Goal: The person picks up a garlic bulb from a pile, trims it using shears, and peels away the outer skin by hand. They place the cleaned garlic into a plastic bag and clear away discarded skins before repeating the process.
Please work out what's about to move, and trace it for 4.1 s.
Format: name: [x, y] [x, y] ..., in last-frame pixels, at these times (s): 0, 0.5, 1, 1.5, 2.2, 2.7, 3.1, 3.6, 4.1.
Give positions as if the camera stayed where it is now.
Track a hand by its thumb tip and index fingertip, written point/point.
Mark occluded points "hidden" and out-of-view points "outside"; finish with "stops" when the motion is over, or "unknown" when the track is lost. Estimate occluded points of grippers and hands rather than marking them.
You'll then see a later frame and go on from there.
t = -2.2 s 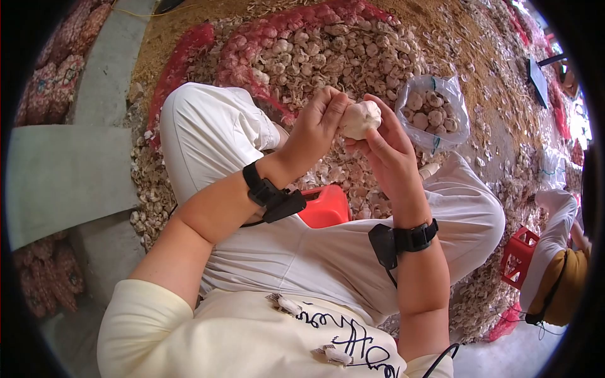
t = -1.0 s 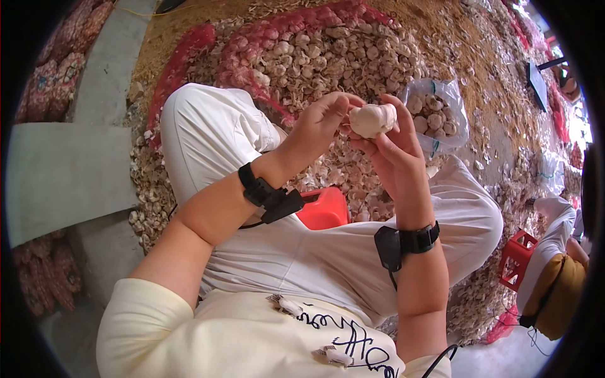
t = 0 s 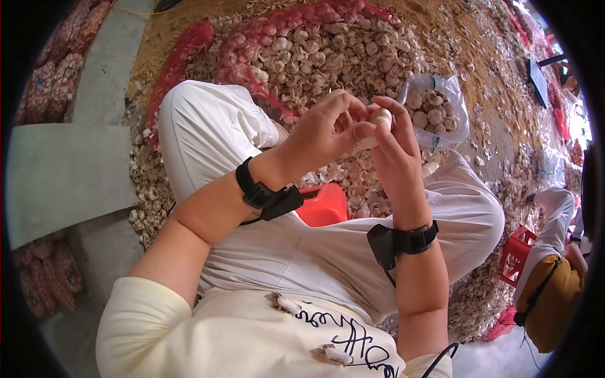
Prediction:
white garlic bulb: [377, 124] [386, 126] [379, 125] [372, 123] [350, 120] [423, 109] hidden hidden hidden
left hand: [371, 131]/[365, 112] [362, 117]/[357, 99] [362, 123]/[362, 115] [376, 127]/[375, 109] [359, 119]/[355, 109] [407, 107]/[411, 118] [320, 129]/[314, 133] [327, 119]/[316, 117] [302, 110]/[302, 111]
right hand: [383, 123]/[376, 99] [412, 113]/[397, 99] [402, 113]/[388, 106] [400, 117]/[375, 111] [420, 114]/[414, 103] [414, 118]/[405, 107] [385, 127]/[381, 116] [385, 123]/[380, 116] [389, 119]/[386, 112]

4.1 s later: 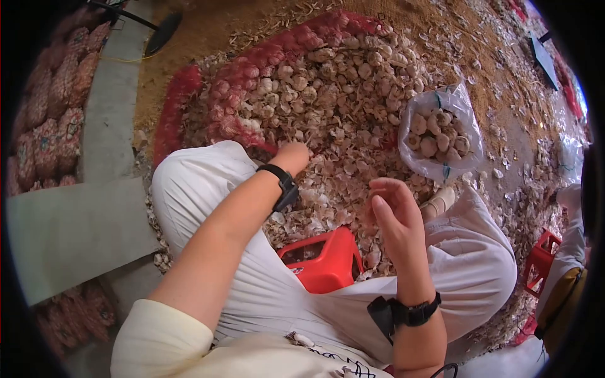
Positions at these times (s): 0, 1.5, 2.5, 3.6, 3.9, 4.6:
shears with yellow and orange handles: hidden [380, 148] [356, 306] [357, 274] [376, 242] [337, 247]
white garlic bulb with dry stem: hidden [316, 121] [319, 233] [330, 239] [320, 225] [297, 190]
left hand: [297, 161]/[298, 161] [318, 132]/[317, 121] [311, 209]/[335, 229] [322, 233]/[344, 229] [300, 204]/[334, 225] [304, 205]/[295, 170]
right hand: [374, 200]/[372, 187] [351, 210]/[365, 193] [339, 246]/[368, 220] [341, 238]/[365, 216] [360, 216]/[372, 196] [315, 246]/[339, 205]

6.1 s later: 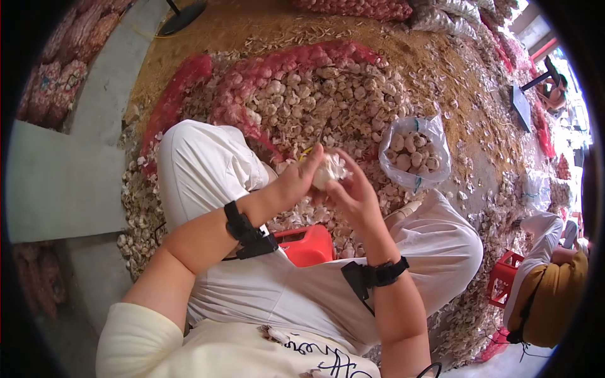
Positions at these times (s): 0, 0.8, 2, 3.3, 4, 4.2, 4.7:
white garlic bulb with dry stem: [328, 172] [336, 184] [343, 172] [345, 175] stops
left hand: [317, 143]/[336, 177] [331, 160]/[336, 172] [348, 194]/[344, 156] [340, 175]/[343, 159] [343, 185]/[337, 170] [344, 191]/[339, 171] [334, 169]/[342, 165]
right hand: [327, 183]/[335, 156] [349, 177]/[342, 159] [355, 177]/[355, 153] [353, 177]/[350, 154] [333, 192]/[344, 158] [330, 194]/[340, 159] [334, 192]/[347, 156]

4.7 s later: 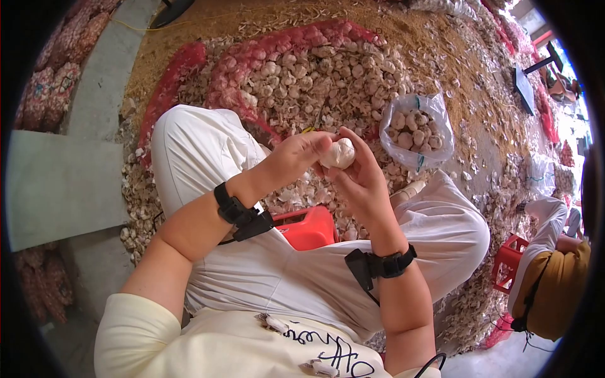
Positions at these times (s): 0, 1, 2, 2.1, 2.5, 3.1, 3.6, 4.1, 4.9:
white garlic bulb with dry stem: [337, 153] [339, 163] [326, 158] [327, 159] [342, 148] [350, 156] [349, 163] [356, 160] [352, 167]
left hand: [329, 145]/[339, 142] [336, 181]/[339, 146] [318, 126]/[334, 136] [319, 130]/[335, 136] [347, 168]/[351, 129] [344, 167]/[352, 136] [338, 163]/[351, 148] [333, 158]/[334, 150] [343, 164]/[335, 157]
right hand: [330, 169]/[342, 130] [359, 148]/[355, 148] [329, 167]/[335, 143] [324, 172]/[332, 145] [353, 149]/[342, 139] [367, 142]/[343, 149] [367, 142]/[337, 155] [373, 141]/[345, 156] [367, 143]/[341, 161]

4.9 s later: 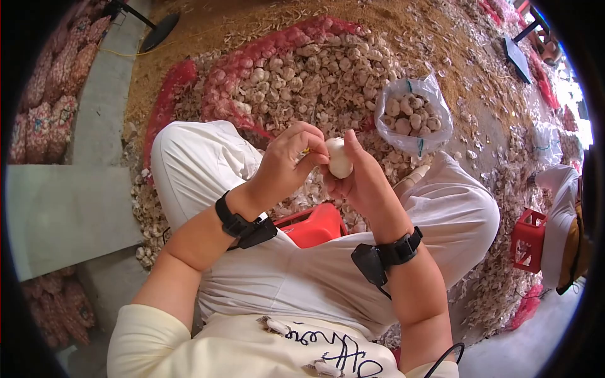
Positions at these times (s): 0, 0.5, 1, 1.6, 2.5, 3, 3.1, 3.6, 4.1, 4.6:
shears with yellow and orange handles: [307, 148] [307, 148] [307, 148] [307, 148] [307, 148] [307, 148] [307, 148] [337, 81] [356, 104] [370, 139]
white garlic bulb with dry stem: [338, 157] [339, 155] [311, 160] hidden hidden hidden hidden hidden hidden hidden
garlic bulb with loose brownish skin: hidden hidden hidden hidden [275, 80] [307, 112] [306, 121] [309, 126] [319, 111] [307, 149]
left hand: [328, 155]/[319, 149] [330, 155]/[329, 136] [316, 139]/[320, 160] [362, 121]/[363, 128] [281, 90]/[277, 74] [316, 113]/[310, 107] [318, 125]/[310, 121] [321, 128]/[312, 124] [342, 109]/[347, 106] [306, 107]/[325, 123]
right hand: [350, 131]/[327, 153] [353, 132]/[333, 141] [334, 146]/[341, 132] [358, 147]/[362, 128] [385, 130]/[381, 119] [371, 135]/[366, 123] [370, 137]/[365, 125] [373, 141]/[365, 128] [412, 133]/[412, 118] [402, 149]/[354, 120]

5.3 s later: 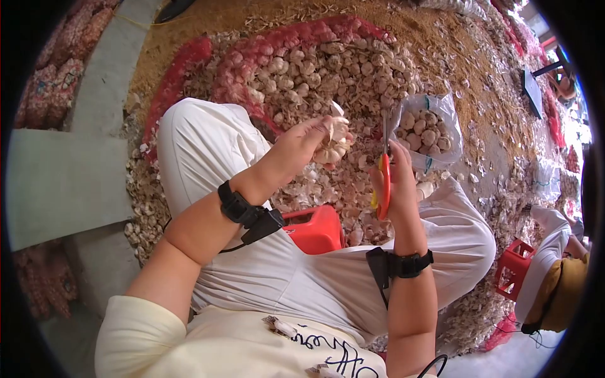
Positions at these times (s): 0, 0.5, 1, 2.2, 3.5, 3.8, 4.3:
shears with yellow and orange handles: [384, 165] [385, 161] [387, 168] [395, 169] [367, 174] stops
garlic bulb with loose brownish skin: [332, 143] [351, 147] [353, 154] [380, 148] [334, 124] [348, 132] [344, 130]
left hand: [332, 126]/[344, 127] [354, 168]/[352, 129] [356, 183]/[354, 139] [349, 153]/[331, 111] [324, 115]/[344, 101] [336, 137]/[349, 112] [334, 133]/[344, 110]
right hand: [374, 168]/[386, 143] [372, 157]/[379, 135] [380, 159]/[379, 146] [372, 158]/[394, 134] [346, 183]/[368, 143] [344, 182]/[366, 144] [341, 180]/[366, 143]

